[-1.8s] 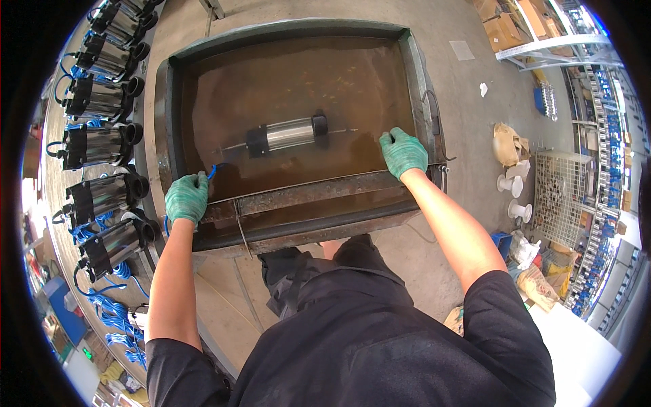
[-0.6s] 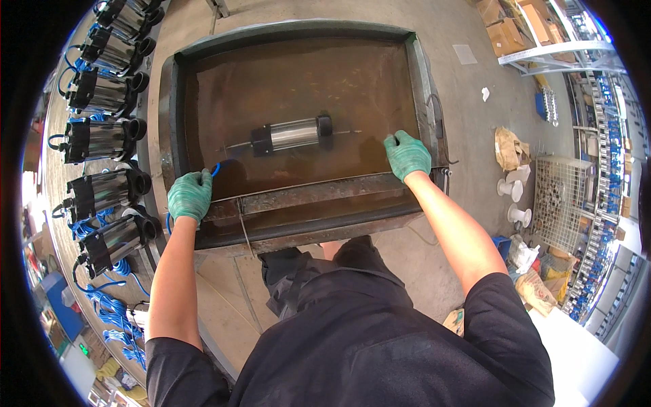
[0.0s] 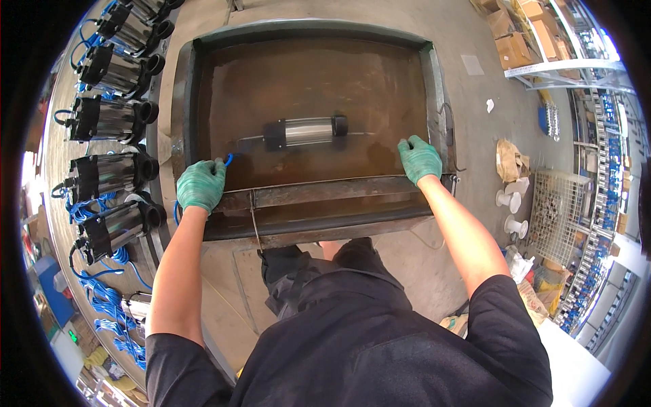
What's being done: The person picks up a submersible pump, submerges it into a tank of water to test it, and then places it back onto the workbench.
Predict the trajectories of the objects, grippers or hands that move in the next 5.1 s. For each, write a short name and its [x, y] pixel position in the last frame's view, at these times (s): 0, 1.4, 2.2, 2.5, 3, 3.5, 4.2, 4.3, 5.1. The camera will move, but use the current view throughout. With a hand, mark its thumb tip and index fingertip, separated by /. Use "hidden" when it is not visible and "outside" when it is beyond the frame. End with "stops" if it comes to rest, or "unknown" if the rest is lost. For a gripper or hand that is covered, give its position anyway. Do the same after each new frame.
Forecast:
steel and black submersible pump with blue cable: [306, 131] [316, 134] [288, 226] [291, 213] [284, 221] [282, 220] [289, 216] stops
metal rod test fitting with flange: [250, 138] [236, 149] [209, 237] [213, 241] [211, 222] [215, 213] [215, 218] [216, 217] [214, 225]
left hand: [219, 159]/[215, 173] [184, 148]/[194, 164] [134, 289]/[150, 306] [192, 300]/[206, 307] [194, 229]/[187, 217] [203, 204]/[204, 217] [213, 230]/[211, 217] [209, 220]/[211, 215] [215, 231]/[213, 220]
right hand: [404, 141]/[409, 147] [359, 118]/[359, 105] [338, 210]/[339, 202] [331, 221]/[334, 210] [325, 218]/[325, 211] [323, 218]/[325, 205] [327, 216]/[327, 202] stops

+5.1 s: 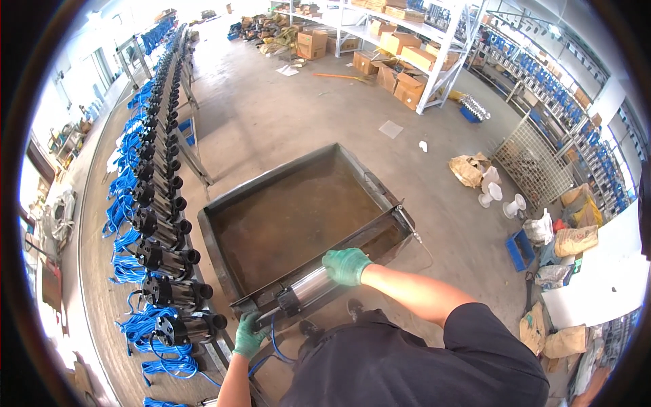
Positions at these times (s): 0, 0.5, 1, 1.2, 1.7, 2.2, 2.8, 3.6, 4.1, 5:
steel and black submersible pump with blue cable: [308, 287] [310, 287] [317, 285] [313, 287] [314, 284] [311, 285] [311, 286] [311, 286] [313, 285] [323, 281]
metal rod test fitting with flange: [263, 316] [266, 314] [268, 312] [249, 313] [245, 306] stops
metal shaft sleeve fitting: hidden hidden hidden hidden [359, 261] [355, 265] [353, 265] [354, 265] [356, 265] [414, 217]
left hand: [265, 319]/[262, 314] [256, 316]/[256, 310] [258, 315]/[261, 320] [236, 314]/[246, 325] [290, 312]/[274, 299] [299, 311]/[280, 301] [298, 311]/[282, 302] [299, 311]/[280, 300] [285, 313]/[272, 303] [267, 310]/[273, 321]
right hand: [330, 269]/[330, 265] [330, 269]/[331, 266] [337, 266]/[338, 264] [334, 266]/[334, 264] [341, 246]/[341, 245] [364, 261]/[361, 262] [356, 256]/[351, 260] [355, 259]/[362, 267] [363, 268]/[354, 263] [417, 221]/[418, 222]

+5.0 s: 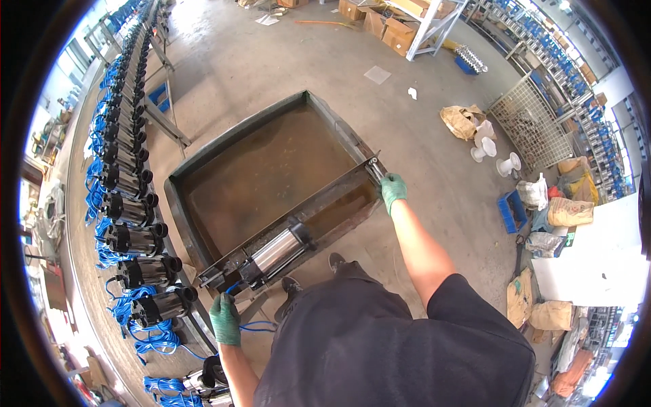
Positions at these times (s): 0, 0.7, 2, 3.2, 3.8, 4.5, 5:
steel and black submersible pump with blue cable: [277, 253] [307, 220] [265, 262] [251, 283] [184, 358] [175, 364] [175, 364]
metal shaft sleeve fitting: [376, 172] [359, 178] [359, 178] hidden hidden hidden hidden
left hand: [223, 293]/[232, 302] [255, 261]/[261, 263] [203, 306]/[212, 310] [144, 362]/[136, 366] [128, 388]/[126, 395] [158, 393]/[147, 392] [220, 304]/[225, 300]
right hand: [381, 175]/[382, 177] [329, 208]/[328, 203] [285, 240]/[286, 230] [289, 242]/[276, 231] [187, 355]/[190, 342] [196, 328]/[202, 328] [229, 293]/[221, 297]

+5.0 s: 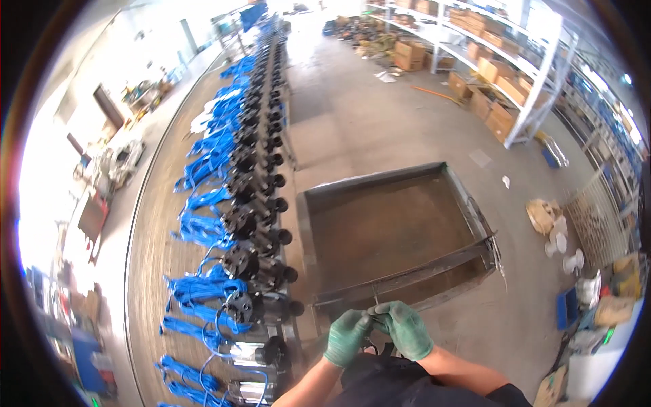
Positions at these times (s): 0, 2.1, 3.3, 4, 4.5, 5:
pair of green work gloves: hidden hidden [457, 64] [371, 38] [341, 29] [309, 20]
left hand: [369, 317]/[368, 315] [560, 205]/[559, 213] [454, 62]/[453, 62] [373, 41]/[372, 45] [341, 29]/[338, 29] [307, 25]/[305, 24]
right hand: [398, 308]/[381, 310] [567, 231]/[569, 218] [455, 74]/[454, 72] [373, 40]/[372, 39] [341, 29]/[340, 30] [311, 23]/[308, 23]

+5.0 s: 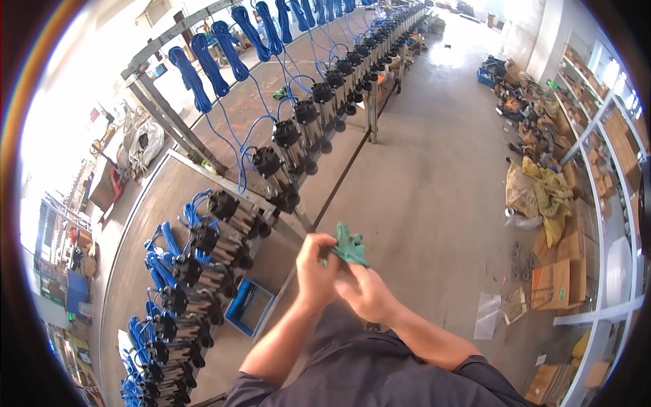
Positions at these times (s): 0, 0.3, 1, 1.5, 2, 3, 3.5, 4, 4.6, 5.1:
pair of green work gloves: [347, 247] [308, 94] [359, 44] hidden hidden hidden hidden hidden hidden hidden
black smartphone: hidden hidden hidden hidden hidden hidden [449, 30] [452, 19] [454, 9] [457, 3]
left hand: [333, 251]/[332, 241] [282, 104]/[283, 97] [362, 45]/[362, 52] [445, 49]/[447, 48] [420, 64]/[418, 66] [445, 42]/[445, 42] [449, 30]/[448, 29] [449, 29]/[447, 31] [452, 7]/[453, 10] [455, 1]/[456, 4]
right hand: [343, 278]/[340, 254] [386, 178]/[380, 166] [458, 96]/[442, 98] [453, 47]/[440, 47] [469, 54]/[468, 55] [480, 59]/[479, 60] [483, 47]/[483, 48] [478, 43]/[478, 44] [476, 31]/[476, 32] [469, 20]/[469, 21]

